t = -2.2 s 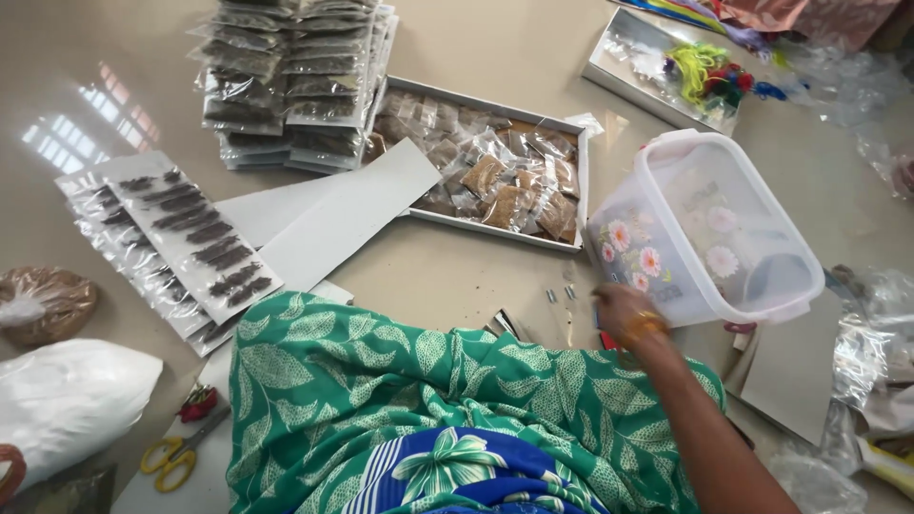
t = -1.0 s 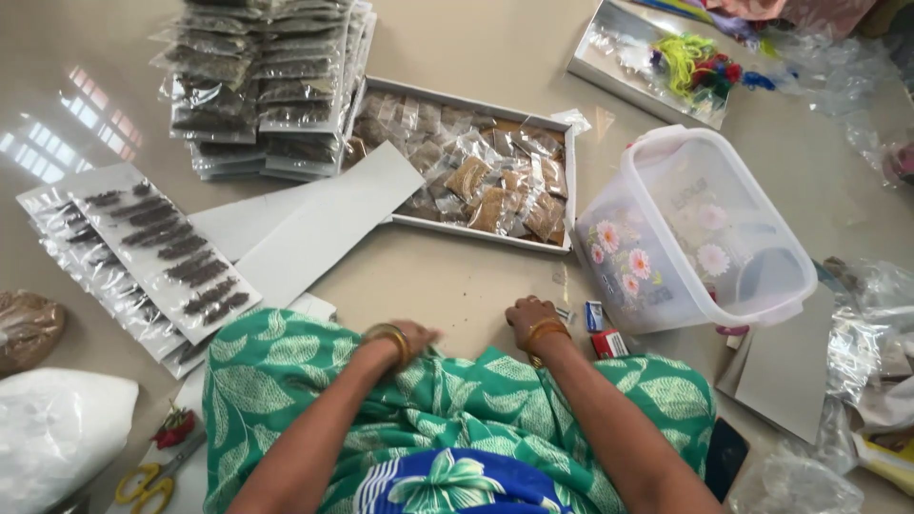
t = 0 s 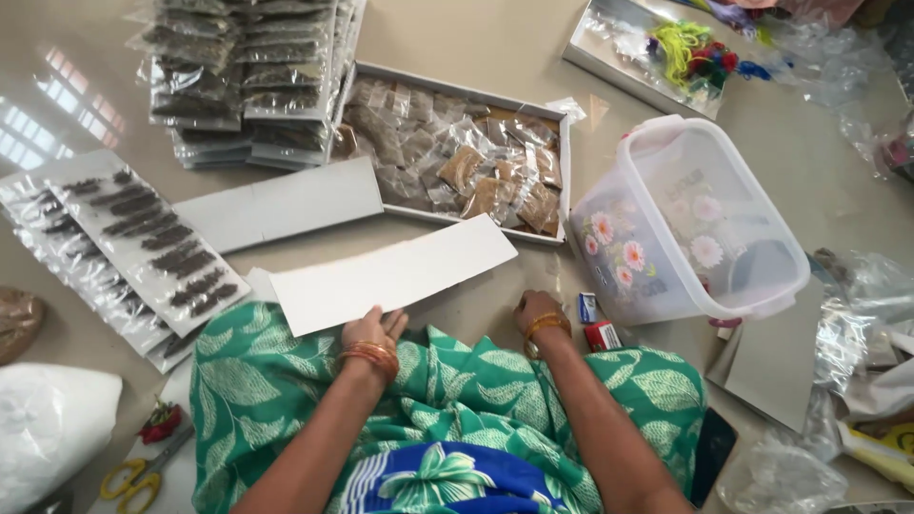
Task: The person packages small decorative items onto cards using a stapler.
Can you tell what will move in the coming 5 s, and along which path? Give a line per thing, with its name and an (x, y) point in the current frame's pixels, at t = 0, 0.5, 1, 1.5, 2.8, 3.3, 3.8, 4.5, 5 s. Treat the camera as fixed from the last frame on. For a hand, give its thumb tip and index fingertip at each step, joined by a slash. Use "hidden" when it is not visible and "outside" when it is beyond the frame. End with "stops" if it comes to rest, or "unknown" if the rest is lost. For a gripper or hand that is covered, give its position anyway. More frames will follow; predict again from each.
small red staple box: (601, 336) (601, 336) (601, 336) (567, 287) (536, 260) (522, 260) (489, 255) (489, 247) (492, 245)
metal stapler: (521, 304) (540, 325) stops
left hand: (377, 303)/(376, 303) (323, 338)/(314, 318) (322, 307)/(302, 238) (314, 305)/(302, 268) (317, 309)/(314, 286) (318, 312)/(316, 290) (318, 310)/(315, 286) (291, 254)/(264, 170) (288, 244)/(281, 180)
right hand: (517, 304)/(521, 303) (583, 303)/(591, 300) (601, 336)/(608, 327) (575, 282)/(585, 265) (535, 249)/(542, 250) (535, 251)/(545, 258) (486, 263)/(511, 253) stops

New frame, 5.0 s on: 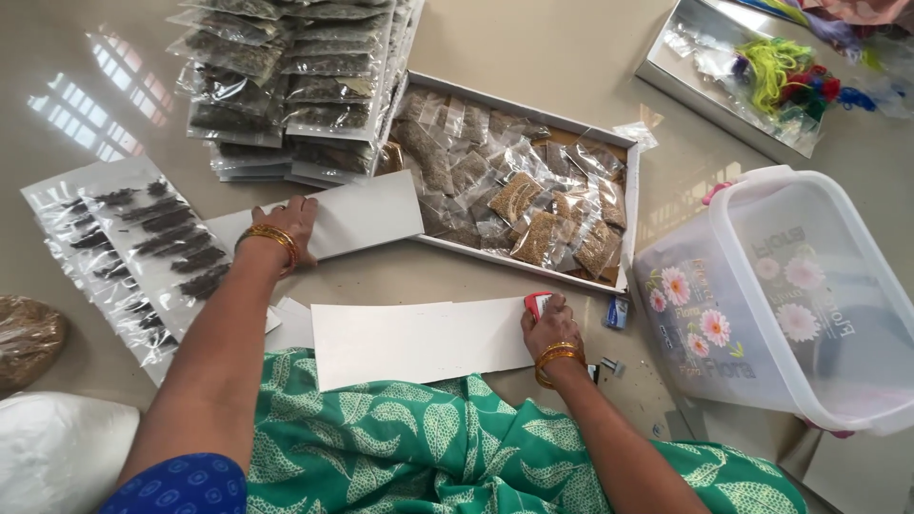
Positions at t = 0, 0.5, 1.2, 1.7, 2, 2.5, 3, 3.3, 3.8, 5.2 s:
grey-white card strip with blue logo: (317, 224) (321, 224) (391, 274) (402, 349) (410, 332) (434, 333) (434, 335) (432, 343) (388, 328) (400, 453)
small red staple box: (538, 304) (543, 308) (605, 334) (573, 334) (578, 324) (547, 305) (546, 299) (545, 305) (601, 316) (567, 353)
left hand: (313, 271)/(311, 200) (313, 278)/(309, 187) (424, 324)/(438, 230) (434, 400)/(441, 306) (444, 387)/(454, 296) (451, 367)/(463, 298) (384, 325)/(335, 290) (367, 347)/(325, 314) (278, 341)/(251, 313) (210, 449)/(185, 404)
right hand: (528, 312)/(558, 303) (536, 311)/(569, 301) (616, 312)/(601, 316) (568, 313)/(574, 327) (572, 310)/(585, 324) (534, 309)/(564, 301) (532, 305)/(566, 293) (531, 306)/(564, 292) (582, 290)/(603, 299) (575, 286)/(591, 279)

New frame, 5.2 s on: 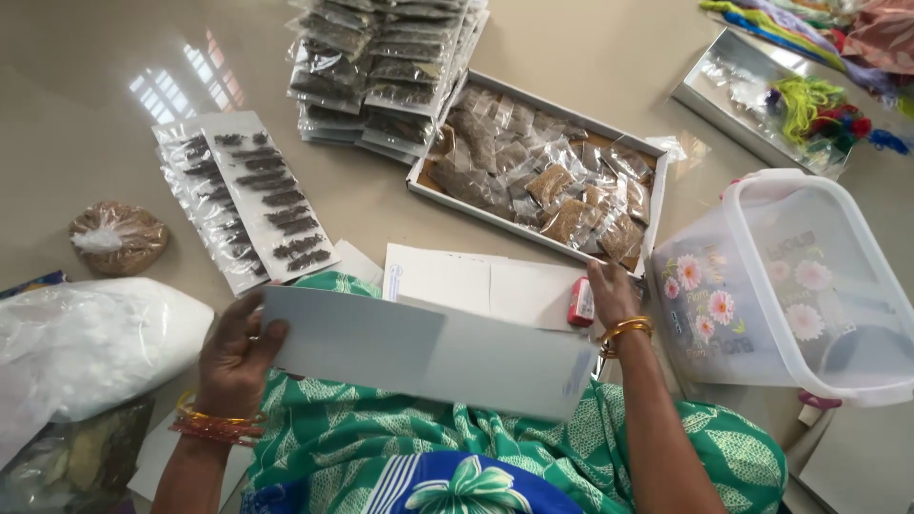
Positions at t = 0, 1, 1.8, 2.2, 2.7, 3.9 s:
grey-white card strip with blue logo: (428, 350) (273, 209) (471, 294) (500, 296) (500, 297) (392, 180)
metal stapler: hidden (581, 361) (559, 319) (564, 290) (579, 315) (594, 300)
left hand: (278, 326)/(266, 285) (272, 225)/(263, 213) (458, 287)/(469, 262) (497, 288)/(507, 261) (498, 287)/(507, 258) (343, 202)/(346, 204)
right hand: (589, 271)/(604, 272) (578, 351)/(603, 367) (552, 297)/(532, 295) (561, 289)/(559, 294) (561, 314)/(548, 301) (566, 298)/(609, 300)

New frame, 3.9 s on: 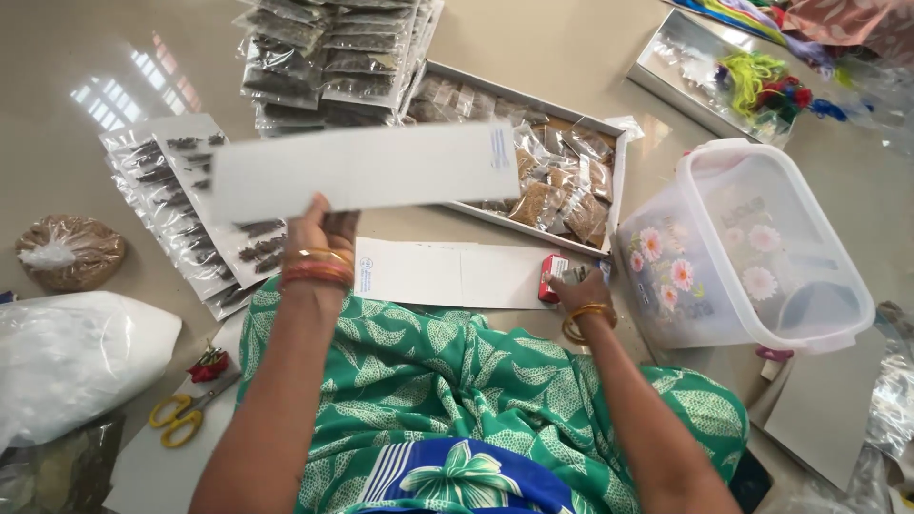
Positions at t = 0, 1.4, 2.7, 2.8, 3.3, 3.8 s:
grey-white card strip with blue logo: (364, 171) (344, 417) (295, 396) (291, 395) (389, 372) (406, 369)
metal stapler: (576, 276) (394, 244) hidden hidden hidden (569, 337)
left hand: (316, 194)/(319, 196) (269, 463)/(266, 446) (349, 371)/(335, 346) (351, 369)/(337, 344) (439, 338)/(423, 310) (189, 371)/(177, 356)
right hand: (548, 276)/(590, 274) (399, 272)/(396, 240) (558, 305)/(554, 307) (543, 307)/(561, 308) (539, 324)/(595, 309) (595, 305)/(616, 299)

